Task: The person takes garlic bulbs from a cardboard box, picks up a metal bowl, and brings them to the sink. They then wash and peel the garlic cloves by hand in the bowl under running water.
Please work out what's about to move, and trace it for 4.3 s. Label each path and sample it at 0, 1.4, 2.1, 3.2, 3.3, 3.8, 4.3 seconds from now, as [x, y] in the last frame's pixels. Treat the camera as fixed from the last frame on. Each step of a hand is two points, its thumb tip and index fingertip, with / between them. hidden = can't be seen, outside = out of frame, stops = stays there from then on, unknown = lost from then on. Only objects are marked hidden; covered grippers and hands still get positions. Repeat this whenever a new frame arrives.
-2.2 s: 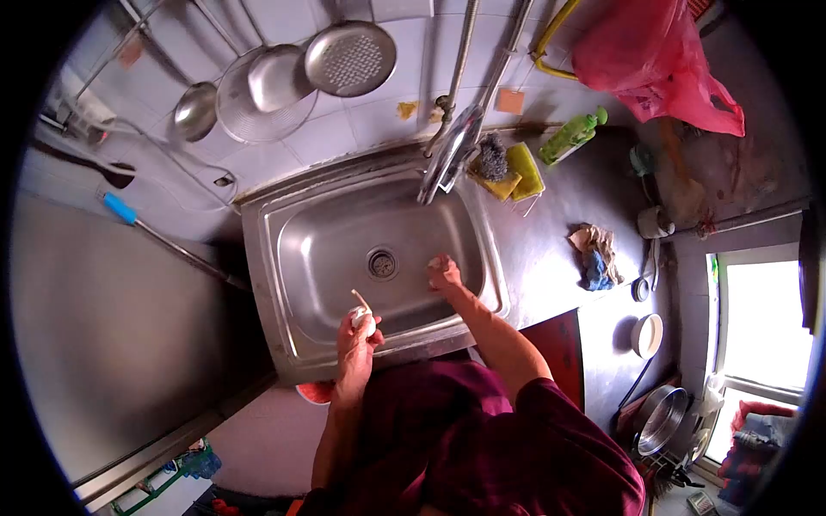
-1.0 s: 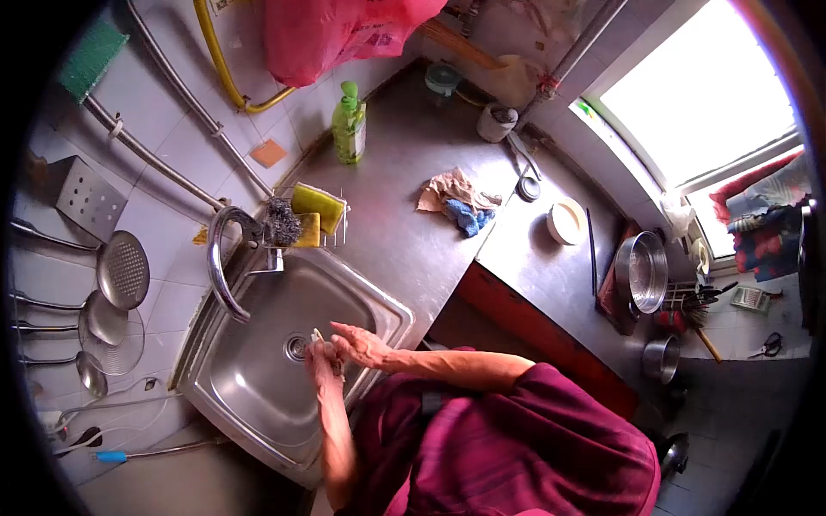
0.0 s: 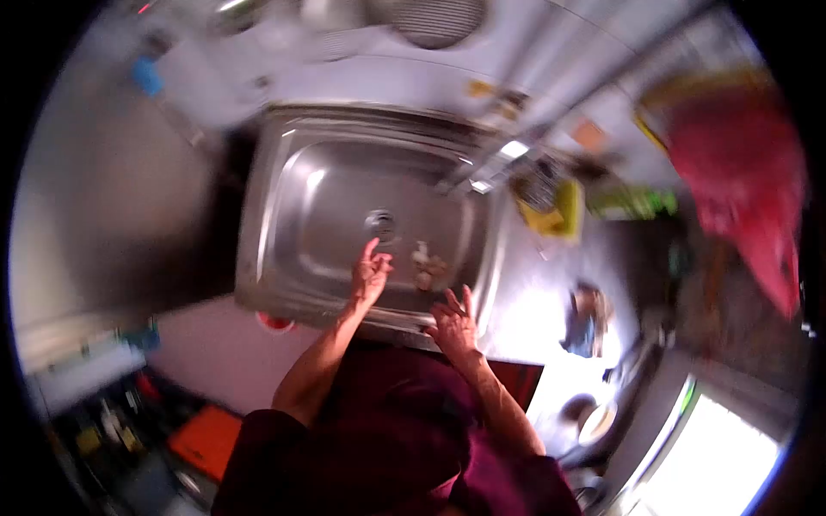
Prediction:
left hand: [383, 259]/[378, 241] [239, 441]/[240, 436] [203, 432]/[205, 432] [159, 419]/[160, 417] [160, 421]/[162, 419] [140, 407]/[143, 406] [133, 398]/[136, 396]
right hand: [428, 330]/[436, 310] [359, 313]/[363, 302] [176, 348]/[180, 348] [125, 350]/[129, 346] [124, 349]/[128, 345] [147, 368]/[151, 367] [150, 381]/[154, 381]

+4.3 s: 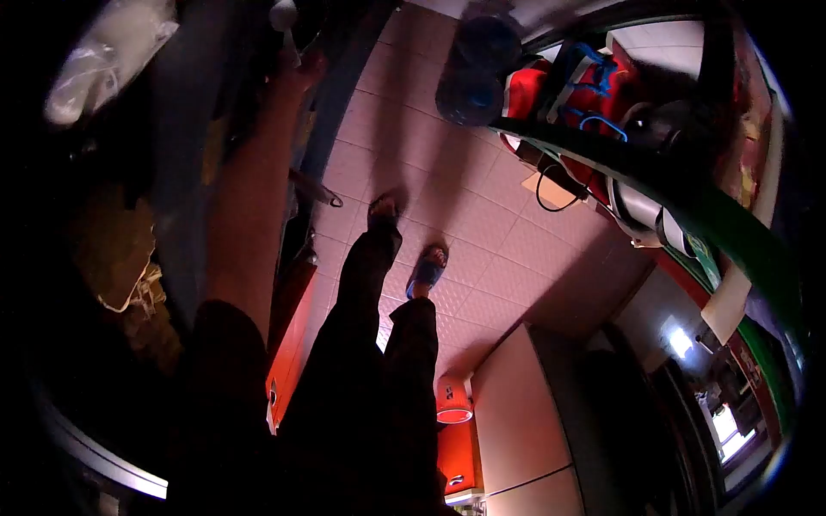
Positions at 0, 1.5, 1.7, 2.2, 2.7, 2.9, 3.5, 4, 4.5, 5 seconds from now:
steel bowl: hidden [490, 312] [492, 341] [476, 345] [475, 342] [456, 351] [427, 398] [426, 434] [428, 462] [454, 480]
metal spoon: [287, 26] [253, 295] hidden hidden hidden hidden hidden hidden hidden hidden
left hand: [304, 35]/[315, 47] [290, 318]/[281, 308] [266, 295]/[259, 287] [250, 294]/[244, 288] [365, 297]/[372, 287] [378, 277]/[375, 276] [471, 399]/[473, 388] [442, 508]/[437, 500] [426, 510]/[425, 505] outside
right hand: [444, 447]/[441, 444] [490, 369]/[483, 366] [496, 391]/[489, 384] [485, 401]/[480, 392] [482, 427]/[474, 419] [464, 448]/[457, 441] [409, 485]/[410, 478] [405, 505]/[406, 499] outside/[406, 511] outside

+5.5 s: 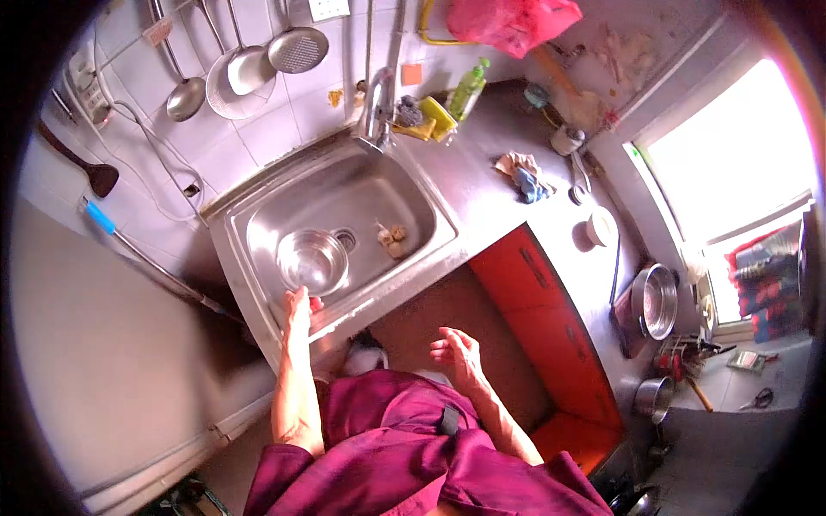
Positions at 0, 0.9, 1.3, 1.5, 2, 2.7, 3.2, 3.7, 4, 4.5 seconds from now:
steel bowl: [312, 262] [352, 252] [361, 226] [366, 220] [345, 236] [355, 239] [365, 231] [362, 222] [364, 223] [365, 235]
garlic bulb with stem: [385, 237] [385, 237] [385, 237] [385, 237] [385, 237] [374, 215] [350, 225] stops
left hand: [304, 285]/[309, 290] [336, 277]/[329, 278] [349, 275]/[340, 277] [354, 253]/[349, 261] [333, 259]/[327, 263] [345, 263]/[344, 266] [355, 255]/[355, 258] [353, 241]/[347, 241] [353, 248]/[349, 246] [353, 261]/[349, 259]
right hand: [450, 332]/[441, 330] [386, 256]/[377, 242] [386, 237]/[386, 226] [401, 243]/[389, 226] [403, 239]/[392, 211] [373, 215]/[376, 203] [365, 144]/[359, 128] [365, 153]/[356, 145] [362, 158]/[357, 149] [359, 159]/[355, 153]

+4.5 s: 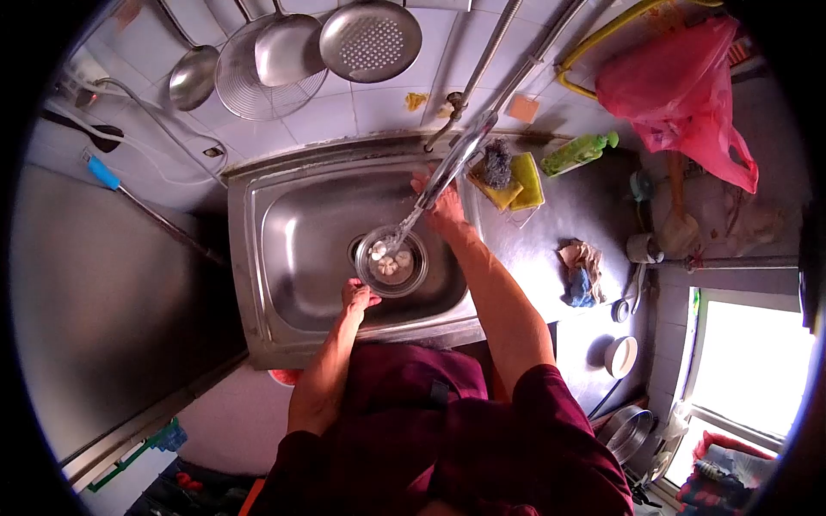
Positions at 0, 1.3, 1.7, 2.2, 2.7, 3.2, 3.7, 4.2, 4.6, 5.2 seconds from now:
bunch of garlic cloves: [395, 263] [395, 263] [395, 263] [395, 263] [395, 263] [395, 263] [395, 263] [396, 254] [396, 247] [397, 237]
left hand: [368, 285]/[365, 279] [363, 301]/[361, 297] stops
right hand: [416, 191]/[414, 178] [415, 187]/[414, 178] [418, 194]/[413, 177] [410, 186]/[411, 178] [417, 196]/[415, 184] [417, 196]/[420, 174] [422, 201]/[426, 176] [389, 277]/[374, 258] [395, 274]/[384, 257] [385, 268]/[377, 253]

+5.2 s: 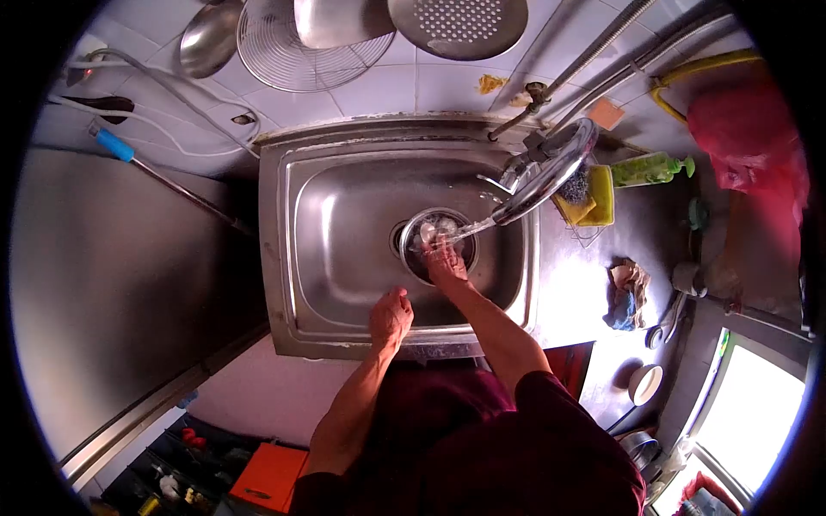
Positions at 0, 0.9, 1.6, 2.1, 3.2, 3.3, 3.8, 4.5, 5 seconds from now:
garlic bulb with stem: [429, 232] hidden hidden hidden [418, 286] stops
bunch of garlic cloves: [445, 228] hidden hidden hidden [438, 283] stops
right hand: [428, 260]/[422, 243] [429, 257]/[426, 234] [429, 269]/[420, 244] [440, 265]/[437, 246] [449, 299]/[452, 292] [451, 297]/[453, 292] [496, 218]/[499, 197] [502, 169]/[496, 170] [497, 214]/[498, 181]

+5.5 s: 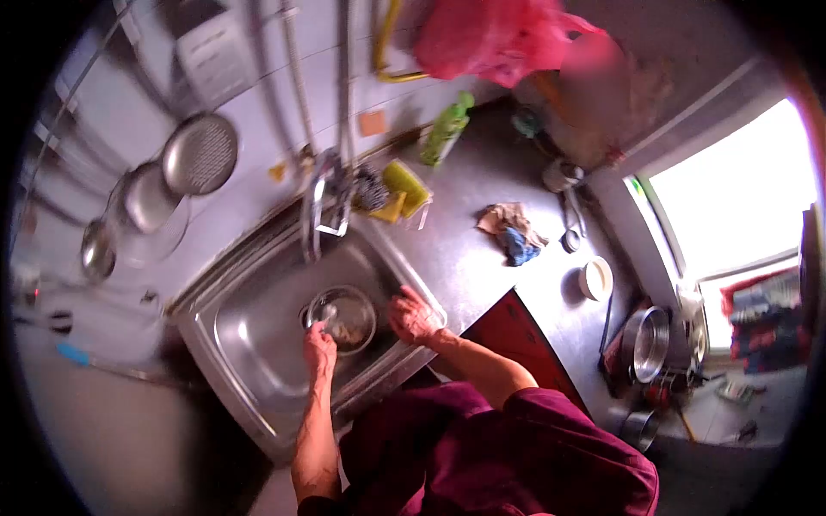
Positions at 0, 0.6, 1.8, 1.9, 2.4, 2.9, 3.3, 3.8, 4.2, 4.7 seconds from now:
garlic bulb with stem: [326, 329] [342, 315] [356, 314] [351, 312] [335, 325] [329, 338] [320, 344] stops
left hand: [325, 333]/[322, 323] [334, 315]/[329, 320] [346, 323]/[338, 314] [347, 324]/[340, 317] [327, 325]/[329, 316] [321, 330]/[328, 324] [324, 331]/[321, 324] [314, 336]/[321, 331] [316, 338]/[322, 336] [321, 339]/[323, 337]
right hand: [397, 321]/[396, 316] [399, 320]/[405, 321] [398, 320]/[405, 321] [399, 321]/[405, 321] [391, 320]/[392, 317] [335, 335]/[332, 321] [332, 335]/[328, 327] [333, 331]/[324, 328] [332, 340]/[325, 331] [331, 342]/[331, 332]

